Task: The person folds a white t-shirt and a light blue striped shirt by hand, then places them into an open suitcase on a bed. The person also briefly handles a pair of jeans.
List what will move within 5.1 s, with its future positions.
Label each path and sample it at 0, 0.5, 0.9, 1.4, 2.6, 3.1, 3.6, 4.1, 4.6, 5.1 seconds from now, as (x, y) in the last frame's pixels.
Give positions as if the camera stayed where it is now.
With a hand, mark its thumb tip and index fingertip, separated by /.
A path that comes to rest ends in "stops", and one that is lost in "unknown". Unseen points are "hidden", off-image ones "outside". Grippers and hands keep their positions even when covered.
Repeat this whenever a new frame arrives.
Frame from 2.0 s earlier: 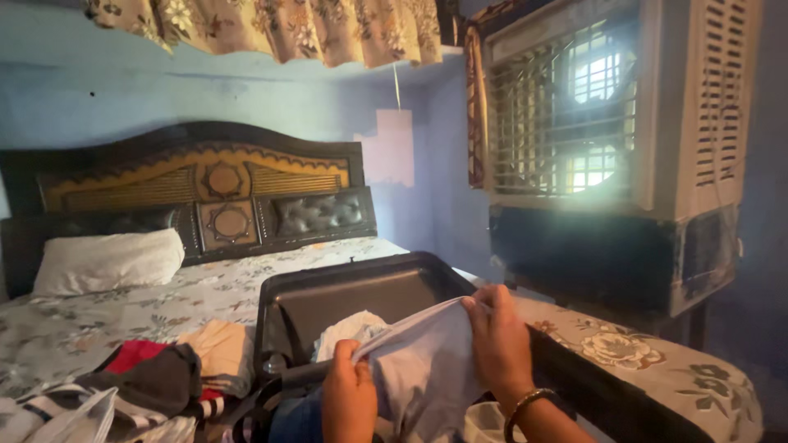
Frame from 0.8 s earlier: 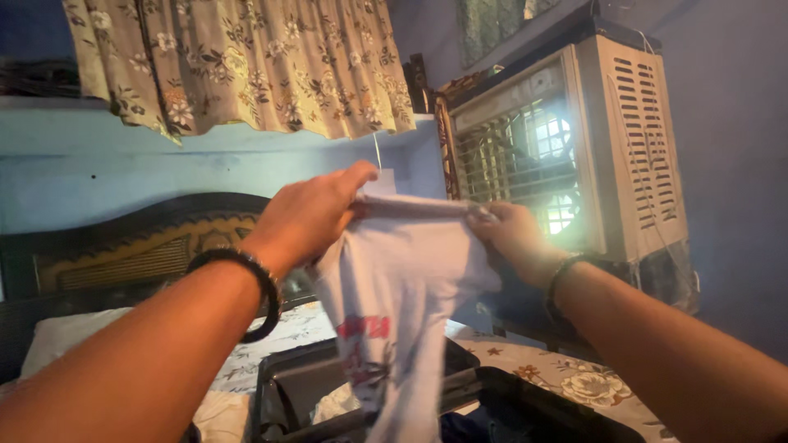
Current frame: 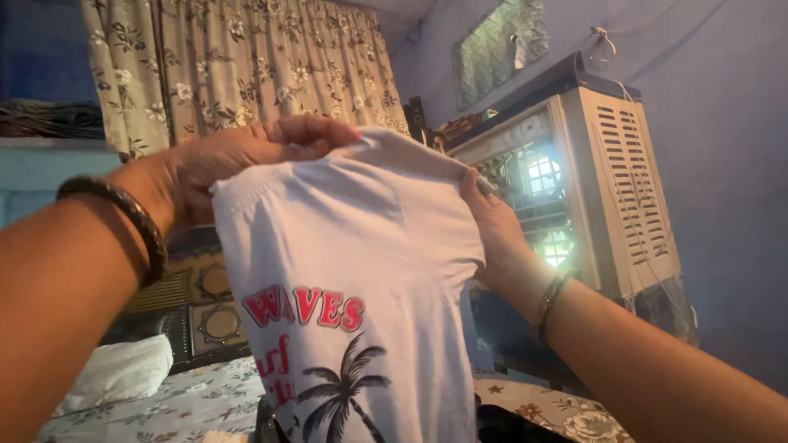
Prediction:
white t-shirt with palm tree print: (357, 295) (367, 358) (378, 372) (388, 416) (364, 403) (330, 387) (354, 354) (341, 329) (356, 339) (392, 419)
left hand: (316, 150)/(345, 142) (316, 283)/(337, 281) (316, 364)/(354, 329) (337, 392)/(359, 382) (371, 274)/(369, 255) (321, 252)/(345, 233) (301, 192)/(328, 181) (219, 202)/(242, 182) (188, 280)/(195, 253) (248, 384)/(273, 368)
right hand: (474, 173)/(444, 178) (434, 244)/(425, 263) (440, 280)/(426, 296) (416, 320)/(415, 339) (408, 247)/(347, 278) (348, 408)/(366, 336) (411, 438)/(396, 420) (487, 368)/(478, 361) (521, 329)/(507, 333) (525, 382)/(520, 392)

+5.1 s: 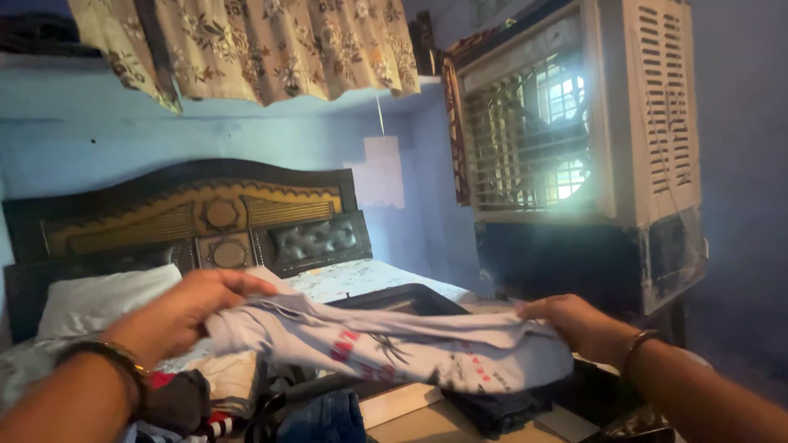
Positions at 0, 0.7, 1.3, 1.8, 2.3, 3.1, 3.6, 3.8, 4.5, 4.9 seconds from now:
white t-shirt with palm tree print: (388, 341) (434, 387) (430, 377) (428, 390) (420, 377) (423, 409) (424, 400) (423, 401) (442, 399) (446, 372)
left hand: (243, 306)/(269, 293) (329, 383)/(339, 372) (336, 369)/(323, 350) (319, 371)/(327, 374) (294, 381)/(308, 370) (344, 372)/(347, 348) (393, 358)/(403, 342) (391, 345)/(414, 342) (370, 347)/(404, 341) (385, 371)/(410, 387)
right hand: (523, 309)/(518, 319) (536, 335)/(550, 319) (542, 316)/(561, 309) (547, 313)/(547, 321) (553, 322)/(549, 322) (501, 332)/(489, 319) (439, 367)/(423, 341) (434, 366)/(416, 346) (446, 370)/(430, 348) (452, 323)/(441, 315)

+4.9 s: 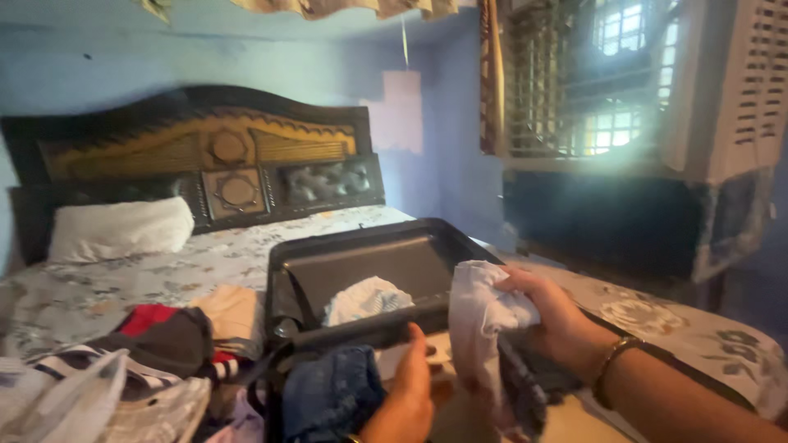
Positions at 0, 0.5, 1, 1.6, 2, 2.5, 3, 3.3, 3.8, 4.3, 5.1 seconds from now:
white t-shirt with palm tree print: (490, 338) (457, 297) (473, 296) (488, 321) (491, 328) (491, 337) (494, 330) (490, 327) (497, 324) (489, 331) (408, 352)
left hand: (412, 329)/(436, 348) (395, 312)/(433, 317) (366, 314)/(413, 325) (440, 372)/(415, 327) (432, 348)/(437, 328) (451, 350)/(456, 340) (444, 393)/(450, 381) (410, 356)/(409, 356) (427, 364)/(426, 359) (421, 338)/(421, 349) (375, 344)/(439, 351)
right hand: (503, 283)/(487, 272) (520, 258)/(499, 252) (531, 265)/(498, 258) (504, 271)/(473, 253) (505, 269)/(471, 254) (506, 271)/(458, 248) (509, 274)/(465, 245) (520, 271)/(480, 243) (516, 271)/(475, 241) (524, 267)/(485, 231) (409, 319)/(394, 259)

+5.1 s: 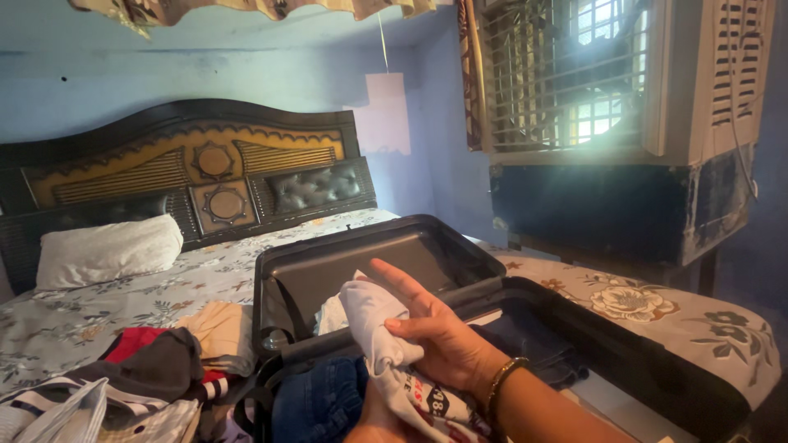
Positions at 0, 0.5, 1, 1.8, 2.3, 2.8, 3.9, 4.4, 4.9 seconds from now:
white t-shirt with palm tree print: (394, 357) (397, 348) (377, 323) (399, 361) (413, 356) (405, 359) (407, 340) (442, 394) (423, 389)
left hand: (362, 351)/(428, 353) (351, 370)/(412, 358) (318, 354)/(387, 325) (328, 351)/(378, 334) (331, 344)/(393, 332) (378, 332)/(382, 323) (411, 356)/(391, 333) (416, 387)/(378, 332) (364, 372)/(326, 355)
right hand: (388, 325)/(371, 264) (400, 314)/(401, 268) (417, 300)/(390, 259) (395, 325)/(403, 317) (417, 315)/(427, 318) (413, 306)/(417, 319) (425, 303)/(414, 310) (448, 355)/(446, 336) (441, 425)/(437, 386)

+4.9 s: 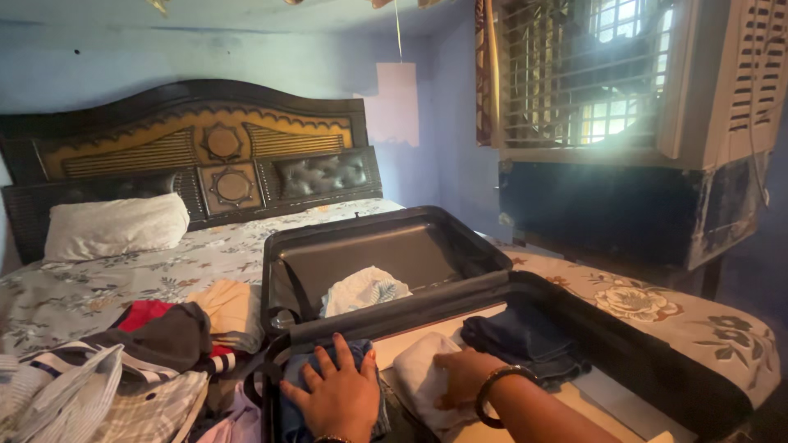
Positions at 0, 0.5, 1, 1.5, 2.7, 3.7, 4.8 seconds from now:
white t-shirt with palm tree print: (426, 375) (416, 377) (442, 361) (503, 305) (524, 323) (511, 330) (526, 335)
left hand: (370, 355)/(333, 337) (373, 354)/(334, 338) (438, 350)/(418, 307) (440, 353)/(416, 312) (444, 361)/(419, 327) (446, 367)/(421, 337) (447, 366)/(425, 335)
right hand: (443, 410)/(440, 373) (419, 369)/(428, 352) (431, 340)/(430, 341) (516, 299)/(521, 304) (483, 336)/(483, 339) (463, 340)/(489, 319) (442, 337)/(455, 299)

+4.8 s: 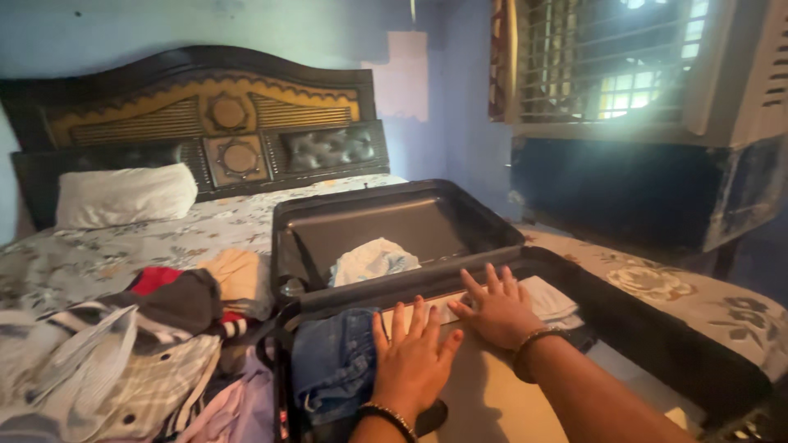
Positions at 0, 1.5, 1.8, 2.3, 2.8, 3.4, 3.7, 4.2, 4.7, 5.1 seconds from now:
light blue striped shirt: (71, 367) (71, 367) (71, 367) (4, 371) outside (74, 318) (167, 268) (434, 241) (485, 301) (471, 306)
left hand: (458, 334)/(435, 304) (269, 311)/(292, 266) (179, 365)/(188, 285) (108, 359)/(116, 295) (103, 361)/(125, 294) (72, 270)/(19, 193) (141, 173)/(75, 90) (320, 160)/(276, 126) (368, 226)/(336, 204) (392, 260)/(360, 252)
right hand: (452, 307)/(466, 270) (389, 319)/(367, 282) (391, 318)/(372, 279) (396, 317)/(380, 275) (396, 319)/(380, 278) (398, 313)/(383, 272) (409, 293)/(402, 249) (426, 290)/(425, 258) (437, 266)/(423, 252) (470, 254)/(478, 238)

